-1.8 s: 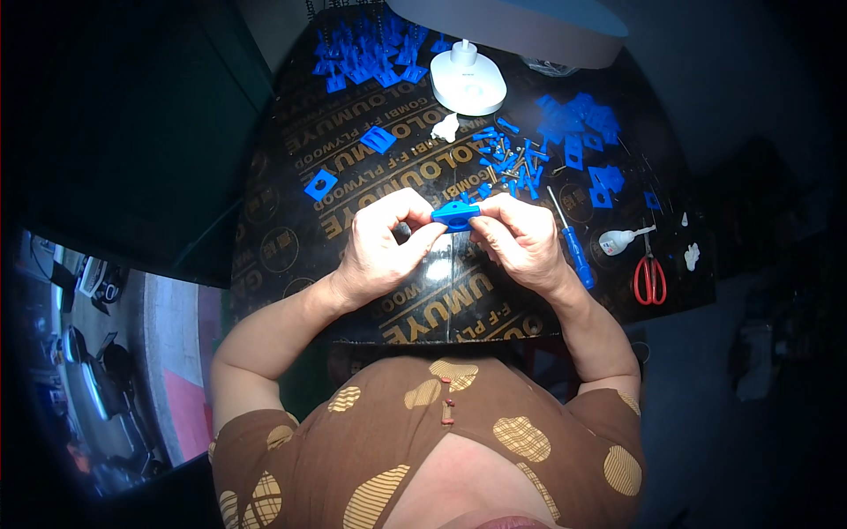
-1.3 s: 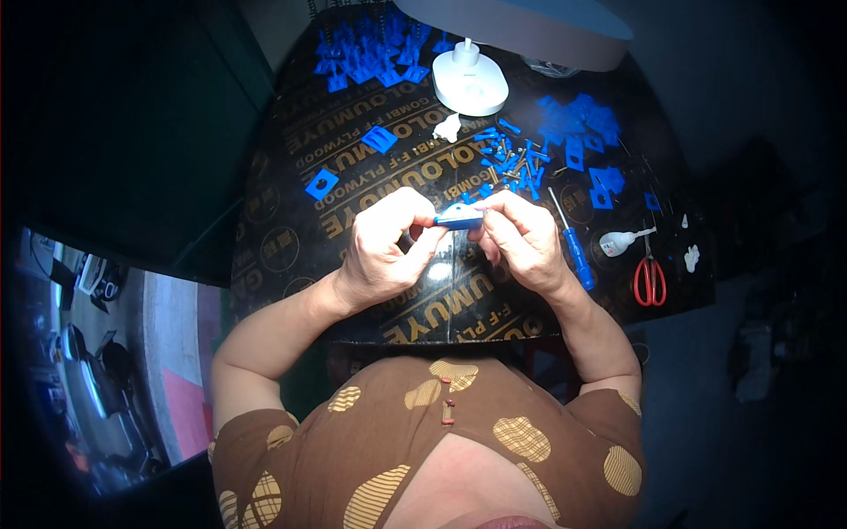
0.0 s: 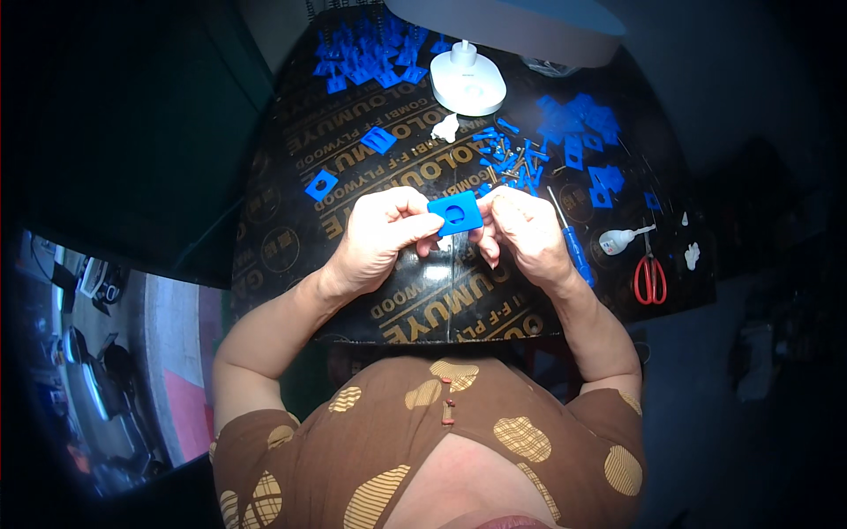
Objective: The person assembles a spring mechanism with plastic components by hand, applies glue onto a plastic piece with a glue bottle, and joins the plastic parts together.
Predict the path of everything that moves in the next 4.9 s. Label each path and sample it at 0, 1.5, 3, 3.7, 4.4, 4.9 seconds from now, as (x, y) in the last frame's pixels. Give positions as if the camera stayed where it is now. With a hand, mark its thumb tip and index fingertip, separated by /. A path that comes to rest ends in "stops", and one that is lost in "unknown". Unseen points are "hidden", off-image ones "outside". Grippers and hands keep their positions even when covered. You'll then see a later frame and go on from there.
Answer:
blue square plastic bracket: (455, 213) (460, 214) (453, 211) (419, 231) (414, 236) (400, 224)
left hand: (436, 220)/(433, 224) (435, 209)/(443, 199) (445, 222)/(454, 202) (415, 240)/(425, 230) (408, 242)/(421, 237) (382, 235)/(392, 212)
right hand: (493, 201)/(472, 214) (475, 210)/(479, 216) (461, 205)/(469, 215) (460, 214)/(454, 208) (460, 214)/(455, 216) (461, 214)/(455, 218)

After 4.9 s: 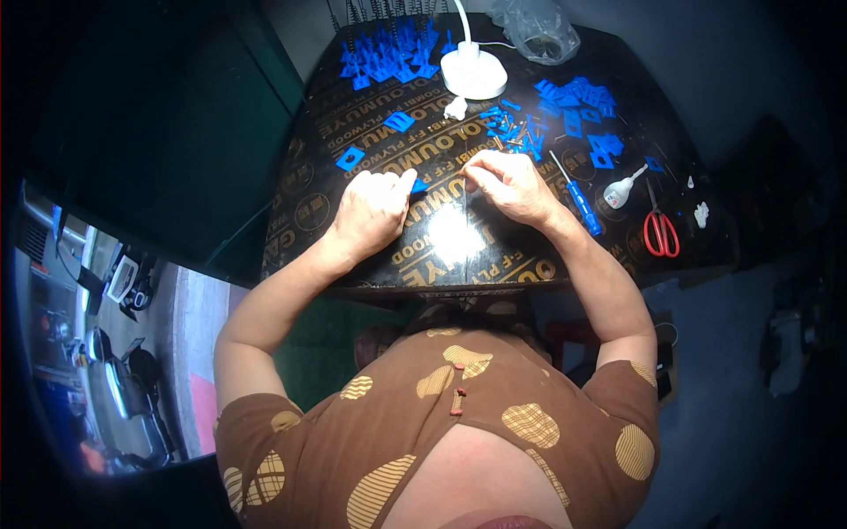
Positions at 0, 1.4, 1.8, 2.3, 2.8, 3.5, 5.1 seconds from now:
blue square plastic bracket: (418, 186) (421, 195) (419, 194) (416, 194) (414, 195) (422, 193) (473, 199)
left hand: (403, 197)/(411, 176) (415, 203)/(414, 192) (413, 204)/(413, 189) (443, 169)/(443, 145) (397, 132)/(404, 123) (426, 201)/(410, 188) (467, 210)/(461, 193)
right hand: (470, 171)/(466, 177) (458, 189)/(456, 188) (457, 194)/(456, 190) (460, 196)/(457, 190) (549, 117)/(542, 110) (528, 154)/(535, 155) (490, 165)/(491, 164)

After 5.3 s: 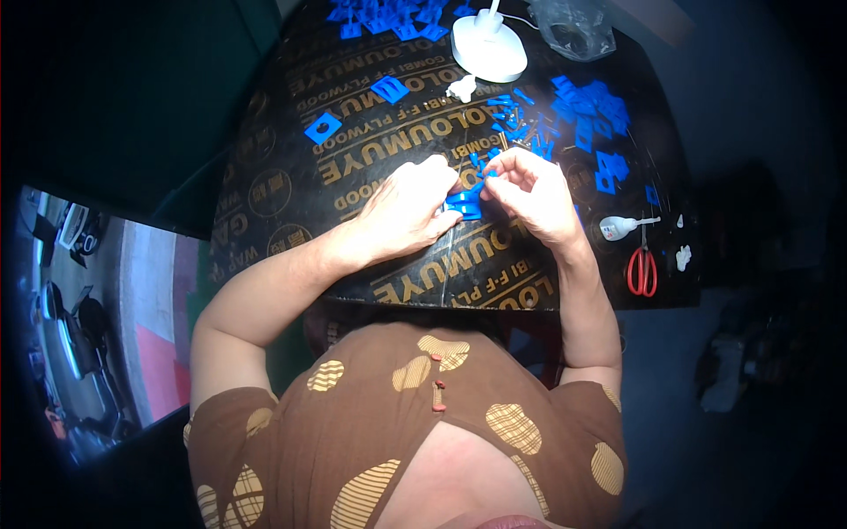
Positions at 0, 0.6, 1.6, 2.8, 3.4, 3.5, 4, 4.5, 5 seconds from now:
small blue plastic stem: (484, 181) (474, 190) (468, 195) (491, 175) (497, 184) (492, 189) hidden hidden hidden
left hand: (454, 216)/(452, 191) (454, 213)/(450, 193) (453, 210)/(451, 190) (469, 195)/(475, 191) (470, 214)/(473, 191) (457, 219)/(467, 185) (453, 212)/(457, 189) stops
right hand: (486, 181)/(486, 175) (477, 197)/(477, 187) (470, 201)/(480, 196) (493, 173)/(497, 179) (494, 190)/(496, 191) (491, 195)/(494, 192) (476, 198)/(489, 196) (463, 198)/(479, 200) (459, 202)/(472, 201)

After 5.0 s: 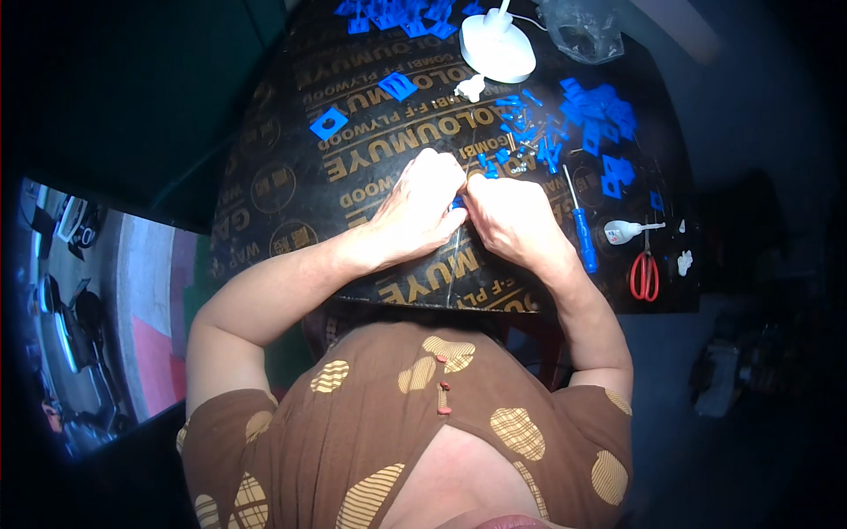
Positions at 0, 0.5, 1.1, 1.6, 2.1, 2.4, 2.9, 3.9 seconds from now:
blue square plastic bracket: (458, 202) (470, 197) (469, 197) (465, 201) (460, 200) (462, 202) (473, 199) (483, 208)
left hand: (457, 208)/(459, 189) (457, 193)/(461, 161) (460, 203)/(464, 180) (458, 206)/(461, 185) (458, 208)/(461, 184) (453, 212)/(464, 184) (464, 216)/(467, 187) (477, 215)/(480, 197)
right hand: (466, 202)/(479, 202) (502, 165)/(506, 182) (491, 183)/(500, 189) (482, 190)/(493, 194) (469, 199)/(480, 198) (471, 195)/(484, 196) (486, 183)/(498, 200) (493, 184)/(506, 203)

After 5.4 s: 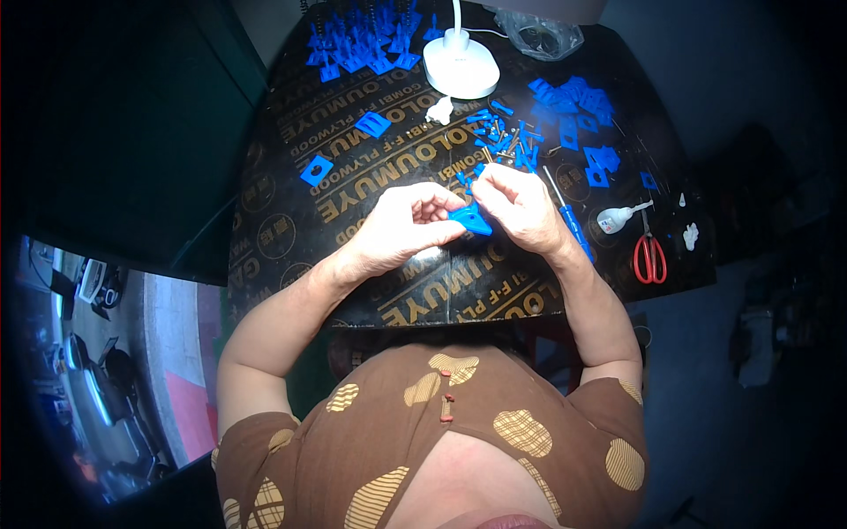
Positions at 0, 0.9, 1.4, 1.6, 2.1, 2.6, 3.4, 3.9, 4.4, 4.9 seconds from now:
blue square plastic bracket: (470, 220) (470, 220) (469, 217) (467, 214) (455, 190) (453, 186) (470, 211) (471, 221) stops
small blue plastic stem: (474, 202) hidden hidden (468, 193) (456, 166) (456, 162) (474, 186) (477, 201) stops
left hand: (459, 231)/(464, 208) (459, 231)/(463, 209) (461, 226)/(462, 206) (458, 223)/(461, 201) (442, 202)/(446, 181) (446, 198)/(447, 179) (457, 220)/(456, 217) (460, 230)/(460, 222) stops
right hand: (474, 189)/(483, 203) (471, 191)/(479, 201) (473, 192)/(472, 194) (476, 196)/(471, 192) (475, 194)/(467, 186) (469, 195)/(467, 193) (493, 169)/(477, 178) (478, 188)/(473, 190) stops

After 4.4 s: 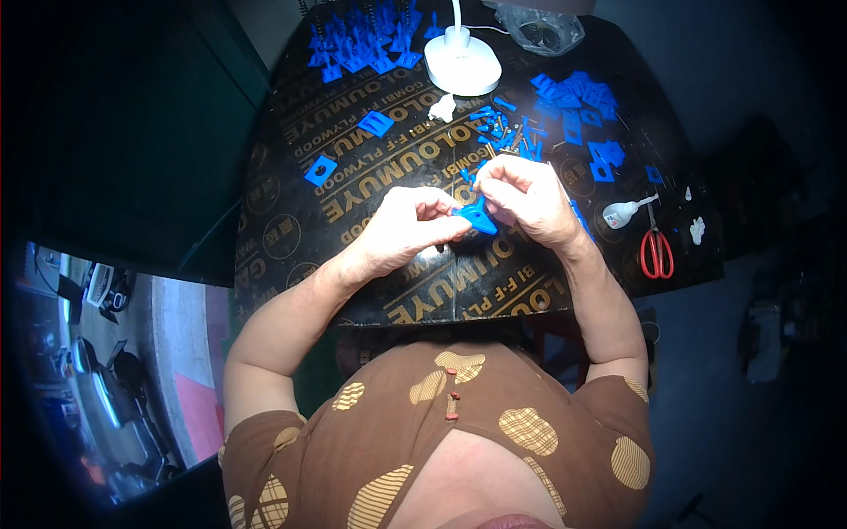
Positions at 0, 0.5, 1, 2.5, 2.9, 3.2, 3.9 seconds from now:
blue square plastic bracket: (476, 217) (474, 217) (477, 214) (448, 187) (448, 188) (448, 186) (445, 196)
small blue plastic stem: (482, 198) (480, 200) (481, 194) hidden hidden hidden (461, 186)
left hand: (464, 226)/(466, 219) (465, 226)/(465, 219) (458, 211)/(468, 213) (439, 192)/(445, 173) (439, 193)/(449, 173) (441, 188)/(451, 173) (430, 182)/(451, 186)
right hand: (481, 184)/(478, 192) (482, 186)/(478, 192) (483, 180)/(480, 183) (471, 206)/(471, 200) (471, 209)/(469, 202) (471, 205)/(469, 199) (469, 194)/(463, 171)

